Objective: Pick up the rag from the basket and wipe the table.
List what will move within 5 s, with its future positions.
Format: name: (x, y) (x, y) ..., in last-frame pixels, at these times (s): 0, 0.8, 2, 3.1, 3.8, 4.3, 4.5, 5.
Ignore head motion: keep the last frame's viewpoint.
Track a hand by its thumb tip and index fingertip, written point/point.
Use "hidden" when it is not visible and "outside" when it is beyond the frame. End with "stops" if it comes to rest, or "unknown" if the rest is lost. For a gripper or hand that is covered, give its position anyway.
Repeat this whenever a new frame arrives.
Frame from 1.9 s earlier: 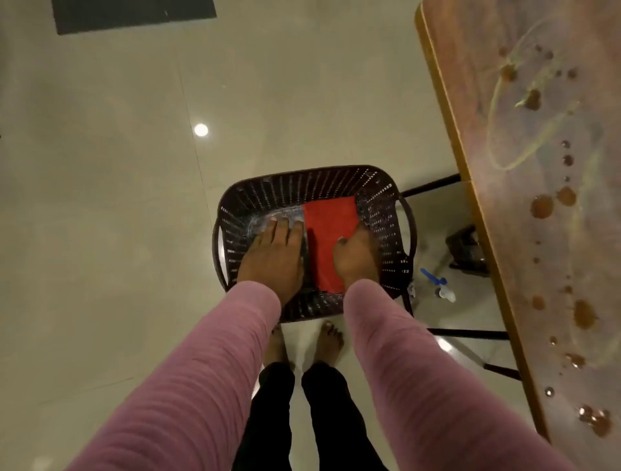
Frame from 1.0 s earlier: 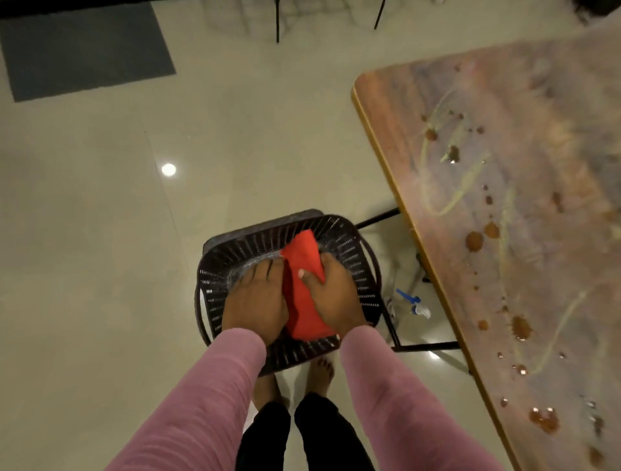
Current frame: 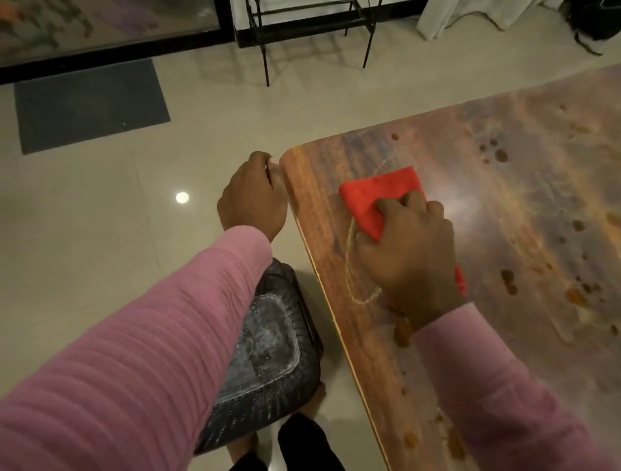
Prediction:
red folded rag: (400, 231) (359, 227) (363, 173) (350, 245) (385, 268) (395, 291) (377, 308) (393, 320)
left hand: (267, 158)/(268, 164) (275, 146)/(294, 169) (277, 181)/(289, 183) (266, 148)/(285, 159) (294, 167)/(281, 144) (287, 172)/(267, 163) (286, 173)/(269, 166) (286, 228)/(297, 240)
right hand: (362, 225)/(379, 212) (315, 215)/(318, 188) (331, 147)/(334, 124) (308, 235)/(305, 204) (348, 254)/(344, 230) (359, 271)/(356, 245) (340, 296)/(332, 269) (358, 298)/(353, 274)

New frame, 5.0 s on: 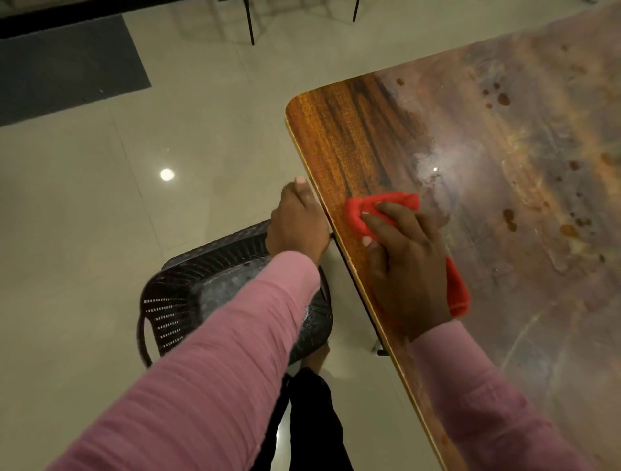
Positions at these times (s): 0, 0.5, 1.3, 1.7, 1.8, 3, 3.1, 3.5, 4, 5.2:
red folded rag: (406, 256) (414, 297) (449, 314) (464, 340) (460, 353) (499, 433) (512, 421) (517, 442) (516, 449) outside
left hand: (298, 176)/(306, 191) (315, 192)/(331, 211) (323, 208)/(331, 228) (346, 268)/(358, 285) (345, 269)/(358, 285) (373, 311)/(369, 320) (376, 323)/(375, 329) (385, 336)/(382, 339) (403, 380)/(399, 372) (422, 404)/(403, 401)
right hand: (372, 239)/(366, 217) (377, 280)/(367, 260) (414, 293)/(404, 267) (432, 319)/(420, 292) (423, 335)/(411, 307) (463, 415)/(447, 384) (478, 399)/(463, 366) (482, 414)/(470, 385) (484, 432)/(473, 396) outside

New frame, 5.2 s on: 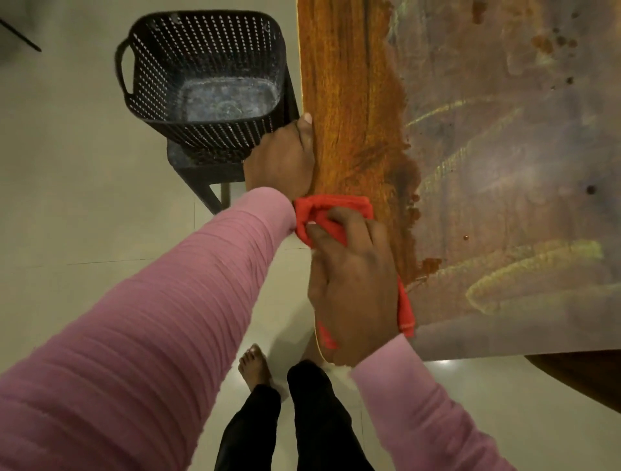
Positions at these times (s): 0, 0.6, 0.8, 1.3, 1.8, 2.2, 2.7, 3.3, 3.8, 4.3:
red folded rag: (352, 270) (392, 288) (367, 310) (380, 344) (399, 336) (439, 317) (490, 320) (461, 314) (469, 332) (456, 278)
left hand: (304, 110)/(302, 145) (304, 131)/(304, 173) (303, 130)/(305, 172) (303, 132)/(303, 171) (303, 132)/(304, 168) (302, 162)/(277, 139) (354, 227)/(341, 197) (361, 228)/(343, 195) (358, 223)/(338, 194) (357, 201)/(338, 173)
right hand: (325, 249)/(312, 225) (365, 263)/(357, 238) (339, 291)/(327, 260) (350, 326)/(340, 292) (380, 313)/(375, 283) (418, 292)/(411, 262) (484, 296)/(470, 267) (445, 295)/(434, 262) (453, 319)/(441, 284) (419, 257)/(421, 232)

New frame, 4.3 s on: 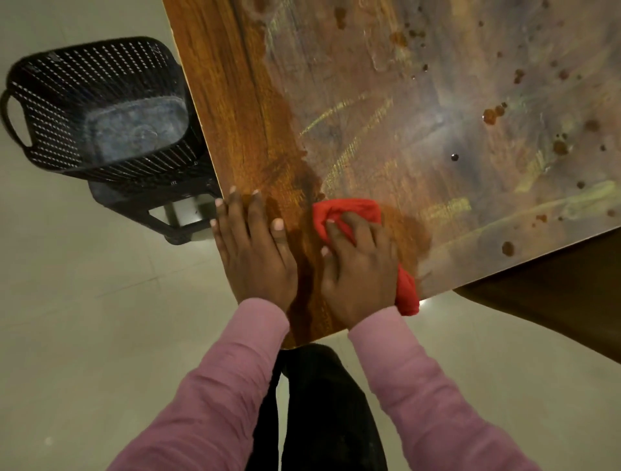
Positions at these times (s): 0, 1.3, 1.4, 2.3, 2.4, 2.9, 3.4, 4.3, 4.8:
red folded rag: (364, 256) (378, 184) (338, 205) (351, 132) (309, 145) (293, 120) (285, 105) (294, 37) (268, 8)
left hand: (269, 216)/(250, 192) (249, 155)/(230, 131) (247, 155)/(230, 132) (225, 92)/(204, 69) (227, 94)/(204, 69) (228, 95)/(205, 71) (216, 72)/(193, 51) (197, 1)/outside (199, 2)/outside
right hand: (332, 247)/(332, 225) (361, 171)/(356, 152) (314, 192)/(307, 173) (330, 114)/(325, 100) (286, 130)/(282, 117) (267, 102)/(263, 96) (264, 87)/(257, 78) (271, 14)/(270, 7) outside

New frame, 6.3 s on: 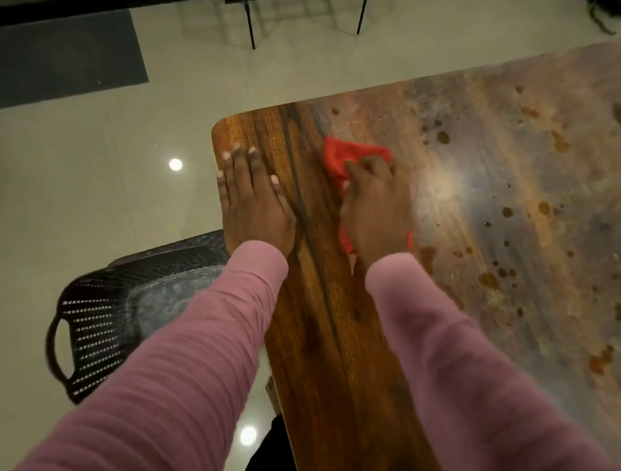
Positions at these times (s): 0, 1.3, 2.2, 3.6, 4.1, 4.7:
red folded rag: (368, 199) (322, 130) (433, 104) (464, 151) (418, 198) (458, 229)
left hand: (267, 175)/(245, 146) (271, 177)/(246, 142) (346, 130)/(324, 100) (351, 133)/(330, 101) (375, 160)/(350, 126) (377, 202)/(357, 171)
right hand: (356, 181)/(353, 162) (305, 115)/(299, 97) (433, 89)/(427, 81) (461, 132)/(450, 120) (411, 180)/(398, 160) (444, 219)/(431, 198)

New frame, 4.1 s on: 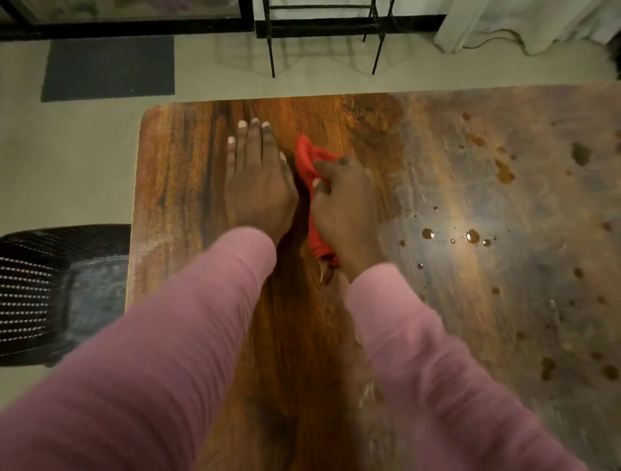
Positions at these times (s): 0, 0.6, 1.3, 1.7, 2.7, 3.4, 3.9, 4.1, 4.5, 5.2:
red folded rag: (328, 202) (363, 238) (400, 294) (350, 386) (376, 459) outside outside outside outside outside
left hand: (277, 153)/(259, 119) (277, 197)/(264, 164) (275, 200)/(263, 168) (292, 323)/(277, 280) (299, 342)/(288, 297) (310, 349)/(300, 300) outside/(297, 454) outside/(298, 456) outside/(305, 455) outside/(304, 456)
right hand: (318, 181)/(311, 160) (347, 225)/(339, 203) (384, 279)/(381, 254) (332, 370)/(323, 336) (367, 441)/(358, 407) outside/(376, 457) outside outside outside outside

